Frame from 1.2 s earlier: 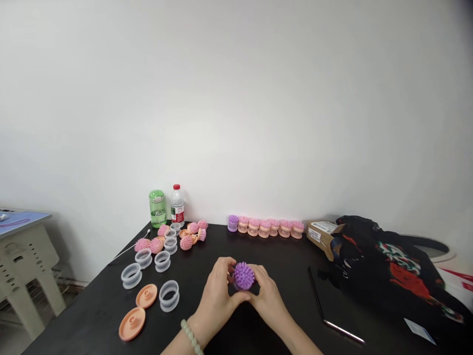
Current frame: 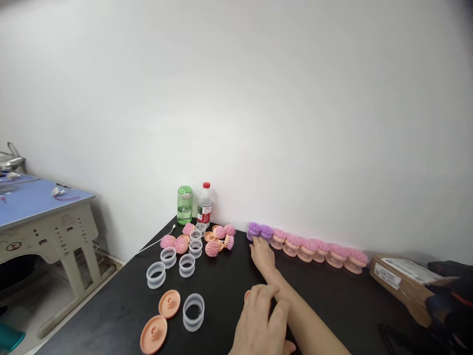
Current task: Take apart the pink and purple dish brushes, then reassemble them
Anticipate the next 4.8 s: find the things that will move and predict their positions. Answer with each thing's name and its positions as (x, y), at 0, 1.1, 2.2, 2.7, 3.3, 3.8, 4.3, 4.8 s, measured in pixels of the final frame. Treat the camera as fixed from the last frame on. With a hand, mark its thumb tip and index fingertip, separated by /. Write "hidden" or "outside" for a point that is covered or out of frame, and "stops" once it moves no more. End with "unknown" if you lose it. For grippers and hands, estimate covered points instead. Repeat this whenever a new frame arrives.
pink bristle brush head: (228, 242) (284, 302) (303, 340) outside outside outside (316, 353) outside
clear plastic brush cylinder: (194, 312) hidden (257, 313) (273, 346) (274, 350) (283, 349) (285, 339) outside
left hand: (282, 341)/(291, 307) (234, 284)/(233, 264) (259, 333)/(262, 307) outside/(289, 336) outside/(287, 338) outside/(282, 317) outside/(281, 308) outside/(290, 349)
right hand: (251, 245)/(247, 238) (278, 304)/(278, 287) (301, 353)/(298, 316) outside/(297, 333) outside/(296, 344) outside/(295, 335) outside/(303, 323) (300, 351)/(293, 325)

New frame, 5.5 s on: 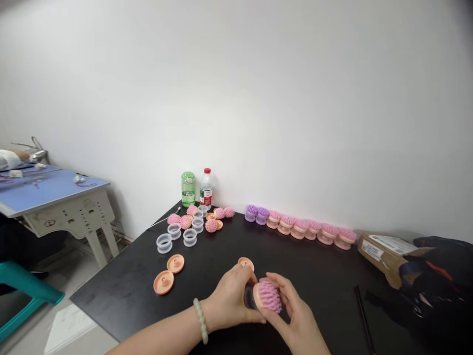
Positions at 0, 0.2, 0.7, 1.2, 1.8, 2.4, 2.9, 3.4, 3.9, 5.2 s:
pink bristle brush head: (268, 296) (259, 285) (216, 243) (235, 262) (239, 267) (241, 271) (244, 277) (253, 273) (249, 285) (236, 250)
clear plastic brush cylinder: (251, 295) (247, 287) (228, 249) (248, 270) (254, 276) (254, 283) (258, 287) (270, 284) (267, 290) hidden
peach round brush lid: (246, 264) (246, 264) (246, 264) (263, 280) (268, 285) (264, 290) (269, 293) (279, 287) (274, 295) hidden
left hand: (268, 328)/(257, 289) (267, 313)/(259, 276) (232, 250)/(220, 237) (250, 278)/(241, 258) (258, 290)/(245, 263) (258, 287)/(245, 275) (262, 298)/(249, 278) (258, 293)/(256, 260) (263, 300)/(257, 280) (234, 256)/(238, 241)
right hand: (264, 305)/(264, 278) (266, 298)/(268, 273) (245, 279)/(245, 257) (265, 290)/(262, 258) (271, 295)/(263, 268) (262, 295)/(261, 277) (260, 295)/(265, 288) (270, 278)/(269, 285) (268, 275)/(264, 291) (261, 296)/(258, 271)

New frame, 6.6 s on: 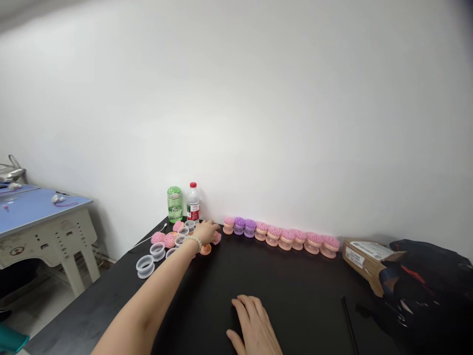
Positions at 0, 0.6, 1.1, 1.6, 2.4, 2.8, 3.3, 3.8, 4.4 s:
pink bristle brush head: (216, 238) (236, 314) (244, 312) (249, 309) (251, 310) (260, 303) (266, 301) (253, 333) (257, 321)
clear plastic brush cylinder: (171, 253) (171, 253) (171, 253) (171, 253) (179, 252) (184, 251) (241, 295) (231, 317) (236, 308)
peach round brush lid: (140, 313) (140, 313) (142, 313) (184, 300) (201, 279) stops
left hand: (219, 235)/(218, 228) (246, 337)/(238, 304) (148, 324)/(148, 310) (182, 315)/(189, 288) (179, 257)/(182, 247) (188, 255)/(188, 243) (250, 319)/(243, 287) (240, 324)/(243, 311) (248, 325)/(246, 304)
right hand: (237, 327)/(230, 302) (238, 325)/(227, 302) (243, 317)/(240, 297) (243, 313)/(240, 296) (246, 314)/(246, 297) (252, 305)/(255, 289) (255, 311)/(268, 277) (248, 340)/(245, 310) (243, 334)/(249, 306)

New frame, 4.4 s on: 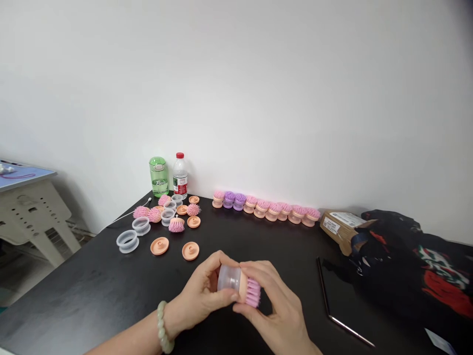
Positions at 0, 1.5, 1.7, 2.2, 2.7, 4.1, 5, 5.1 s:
pink bristle brush head: (250, 290) (247, 276) (247, 275) (238, 296) (250, 276) (245, 295) (244, 279) (240, 281)
clear plastic brush cylinder: (229, 281) (227, 277) (228, 275) (219, 285) (230, 274) (224, 289) (228, 282) (226, 286)
left hand: (242, 296)/(238, 274) (239, 293)/(237, 269) (240, 287)/(237, 264) (227, 253)/(223, 287) (240, 282)/(236, 265) (231, 261)/(225, 284) (243, 295)/(239, 282) (240, 292)/(239, 280)
right hand: (236, 303)/(242, 277) (243, 283)/(240, 259) (240, 283)/(240, 264) (244, 307)/(223, 300) (240, 287)/(241, 264) (241, 300)/(236, 281) (235, 283)/(238, 280) (233, 283)/(238, 280)

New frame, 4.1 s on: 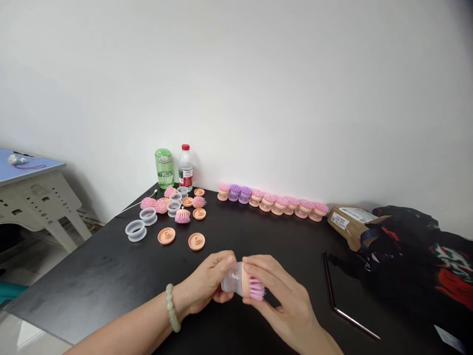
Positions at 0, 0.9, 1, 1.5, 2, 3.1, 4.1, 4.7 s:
pink bristle brush head: (253, 285) (250, 269) (246, 271) (228, 250) (231, 255) (228, 256) (228, 257) (231, 260)
clear plastic brush cylinder: (233, 278) (235, 271) (233, 274) (242, 265) (247, 267) (243, 267) (244, 268) (248, 273)
left hand: (239, 252)/(232, 273) (250, 284)/(246, 272) (247, 281)/(245, 270) (239, 272)/(234, 245) (241, 266)/(238, 248) (238, 251)/(231, 257) (236, 248)/(231, 257) (243, 275)/(236, 256)
right hand: (249, 289)/(244, 271) (241, 272)/(245, 270) (240, 272)/(244, 270) (236, 275)/(237, 255) (247, 275)/(247, 250) (247, 274)/(242, 256) (256, 275)/(242, 259) (246, 282)/(250, 258)

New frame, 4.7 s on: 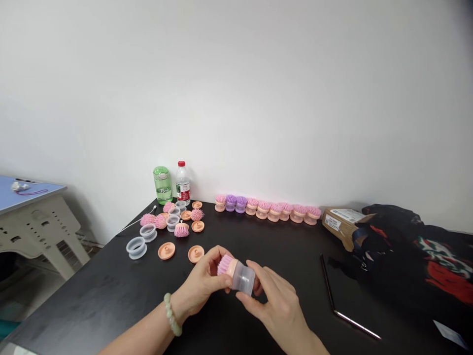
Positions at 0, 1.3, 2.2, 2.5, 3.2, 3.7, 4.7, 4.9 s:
pink bristle brush head: (227, 268) (231, 274) (227, 266) (229, 264) (182, 226) (201, 238) (222, 258) (222, 259)
clear plastic brush cylinder: (244, 279) (248, 277) (241, 271) (245, 271) (195, 224) (214, 242) (237, 266) (237, 267)
peach round brush lid: (196, 253) (196, 253) (196, 253) (196, 253) (196, 253) (217, 261) (248, 269) (247, 270)
left hand: (238, 280)/(233, 265) (247, 296)/(237, 264) (237, 264)/(233, 266) (239, 273)/(237, 258) (190, 226)/(187, 225) (209, 240)/(204, 234) (233, 267)/(233, 256) (231, 267)/(232, 259)
right hand: (242, 288)/(245, 264) (250, 265)/(253, 289) (245, 282)/(248, 250) (244, 279)/(244, 259) (216, 272)/(215, 248) (221, 272)/(213, 256) (244, 277)/(246, 255) (242, 279)/(245, 256)

